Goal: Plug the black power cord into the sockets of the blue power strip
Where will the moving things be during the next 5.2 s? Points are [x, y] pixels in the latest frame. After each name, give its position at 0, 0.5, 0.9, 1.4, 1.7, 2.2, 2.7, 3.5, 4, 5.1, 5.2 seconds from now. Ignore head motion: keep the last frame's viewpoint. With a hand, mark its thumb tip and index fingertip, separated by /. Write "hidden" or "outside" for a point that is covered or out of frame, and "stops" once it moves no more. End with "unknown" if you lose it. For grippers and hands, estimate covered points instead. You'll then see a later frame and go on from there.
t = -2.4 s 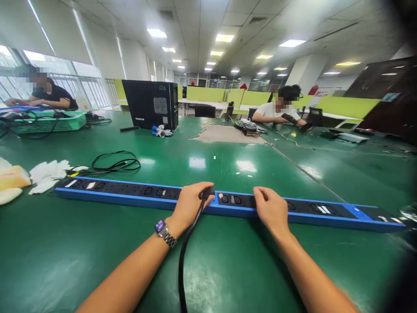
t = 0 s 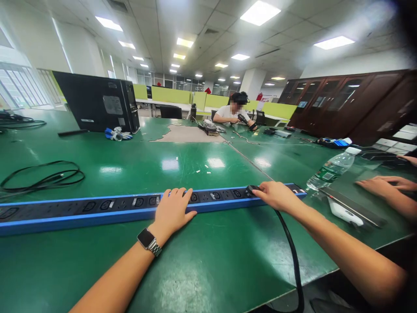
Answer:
black power cord: [293, 250] [287, 245] [299, 238] [315, 250] [319, 246] [336, 238] [331, 235] [279, 232] [231, 237] [170, 253] [172, 253]
left hand: [194, 209]/[193, 190] [249, 200]/[246, 182] [276, 182]/[275, 176] [282, 198]/[275, 183] [250, 204]/[240, 185] [250, 204]/[241, 184] [223, 205]/[214, 183] [134, 209]/[122, 193] [139, 207]/[133, 191] [172, 199]/[172, 187] [173, 201]/[175, 189]
right hand: [252, 190]/[261, 196] [275, 184]/[269, 187] [287, 203]/[288, 195] [300, 188]/[287, 192] [281, 173]/[285, 174] [281, 184]/[282, 187] [284, 182]/[292, 187] [235, 180]/[244, 187] [202, 190]/[208, 190] [227, 189]/[225, 186] [227, 189]/[225, 186]

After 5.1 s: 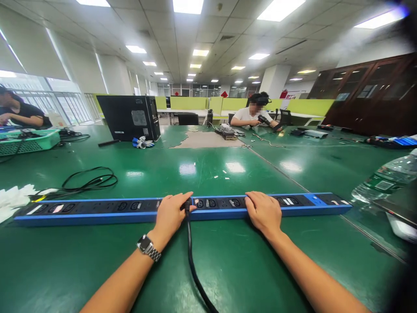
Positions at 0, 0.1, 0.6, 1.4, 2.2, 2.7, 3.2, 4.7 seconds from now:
black power cord: [190, 258] [193, 258] [153, 257] [167, 251] [237, 248] [281, 253] [308, 263] [189, 260]
left hand: [192, 205]/[191, 193] [193, 207]/[194, 195] [153, 200]/[151, 188] [178, 201]/[179, 193] [229, 202]/[231, 194] [274, 199]/[269, 191] [277, 202]/[279, 195] [189, 203]/[186, 196]
right hand: [248, 197]/[245, 194] [248, 197]/[246, 194] [248, 197]/[246, 194] [249, 198]/[246, 194] [254, 195]/[246, 194] [303, 197]/[292, 193] [302, 197]/[293, 194] [299, 195]/[291, 195]

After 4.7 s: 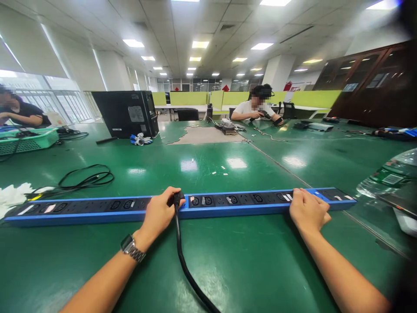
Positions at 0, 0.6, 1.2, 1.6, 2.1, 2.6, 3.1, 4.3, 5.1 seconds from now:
black power cord: [181, 258] [129, 263] [130, 262] [175, 250] [206, 247] [233, 252] [259, 252] [103, 253] [172, 249]
left hand: [182, 201]/[180, 194] [137, 203]/[133, 194] [144, 206]/[144, 198] [181, 199]/[180, 192] [210, 202]/[208, 192] [223, 198]/[222, 190] [258, 197]/[254, 189] [139, 195]/[135, 188] [184, 196]/[180, 192]

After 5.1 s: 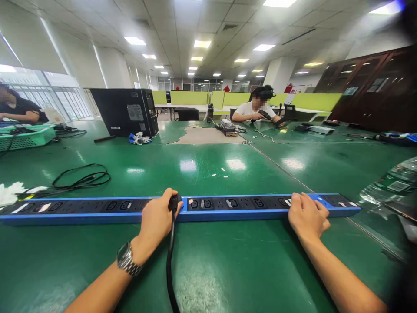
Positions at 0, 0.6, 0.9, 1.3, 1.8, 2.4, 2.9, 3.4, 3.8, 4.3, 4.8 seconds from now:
black power cord: [169, 256] [232, 255] [255, 259] [312, 269] [121, 257] [163, 252] [187, 249] [237, 256] [297, 259] [224, 251] [115, 259]
left hand: [183, 200]/[179, 195] [226, 201]/[221, 195] [252, 201]/[245, 194] [281, 200]/[281, 195] [140, 202]/[135, 195] [182, 198]/[177, 191] [206, 193]/[200, 185] [243, 199]/[239, 190] [277, 193]/[270, 187] [222, 181]/[215, 175] [145, 201]/[142, 194]

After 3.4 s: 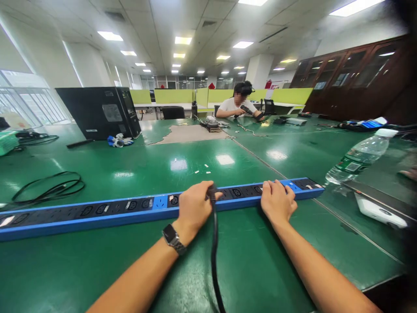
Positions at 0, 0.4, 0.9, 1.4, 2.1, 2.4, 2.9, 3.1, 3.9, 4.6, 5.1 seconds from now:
black power cord: [214, 249] [269, 243] [196, 246] [82, 273] [145, 254] [171, 250] [202, 246] [190, 250] [186, 268] [177, 267] [171, 261]
left hand: [218, 193]/[215, 184] [251, 184]/[245, 178] [194, 177]/[188, 172] [116, 206]/[114, 199] [163, 198]/[160, 193] [188, 194]/[182, 187] [206, 191]/[199, 187] [191, 187]/[183, 184] [194, 213]/[188, 207] [194, 216]/[193, 206] [191, 212]/[192, 204]
right hand: [266, 182]/[264, 181] [267, 182]/[264, 181] [266, 183]/[263, 182] [265, 182]/[263, 181] [265, 182]/[263, 181] [264, 181]/[263, 181] [264, 182]/[264, 181] [260, 181]/[260, 181] [256, 199]/[252, 200] [254, 200]/[251, 201] [259, 203]/[257, 201]

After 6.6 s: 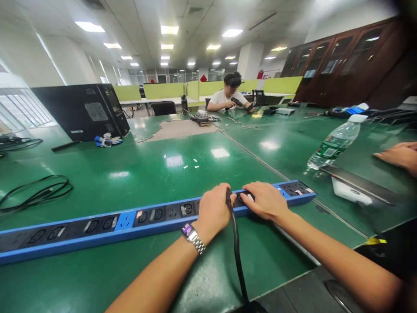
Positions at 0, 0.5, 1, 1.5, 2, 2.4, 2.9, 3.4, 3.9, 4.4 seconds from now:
black power cord: [237, 248] [159, 268] [7, 312] [16, 294] [109, 271] [183, 252] [162, 255] [172, 255] [241, 247] [252, 241]
left hand: [234, 196]/[233, 192] [163, 183]/[164, 174] [66, 237]/[76, 219] [76, 223]/[85, 207] [127, 226]/[132, 214] [186, 209]/[186, 204] [177, 204]/[178, 200] [176, 215]/[179, 210] [238, 201]/[236, 198] [231, 198]/[233, 197]

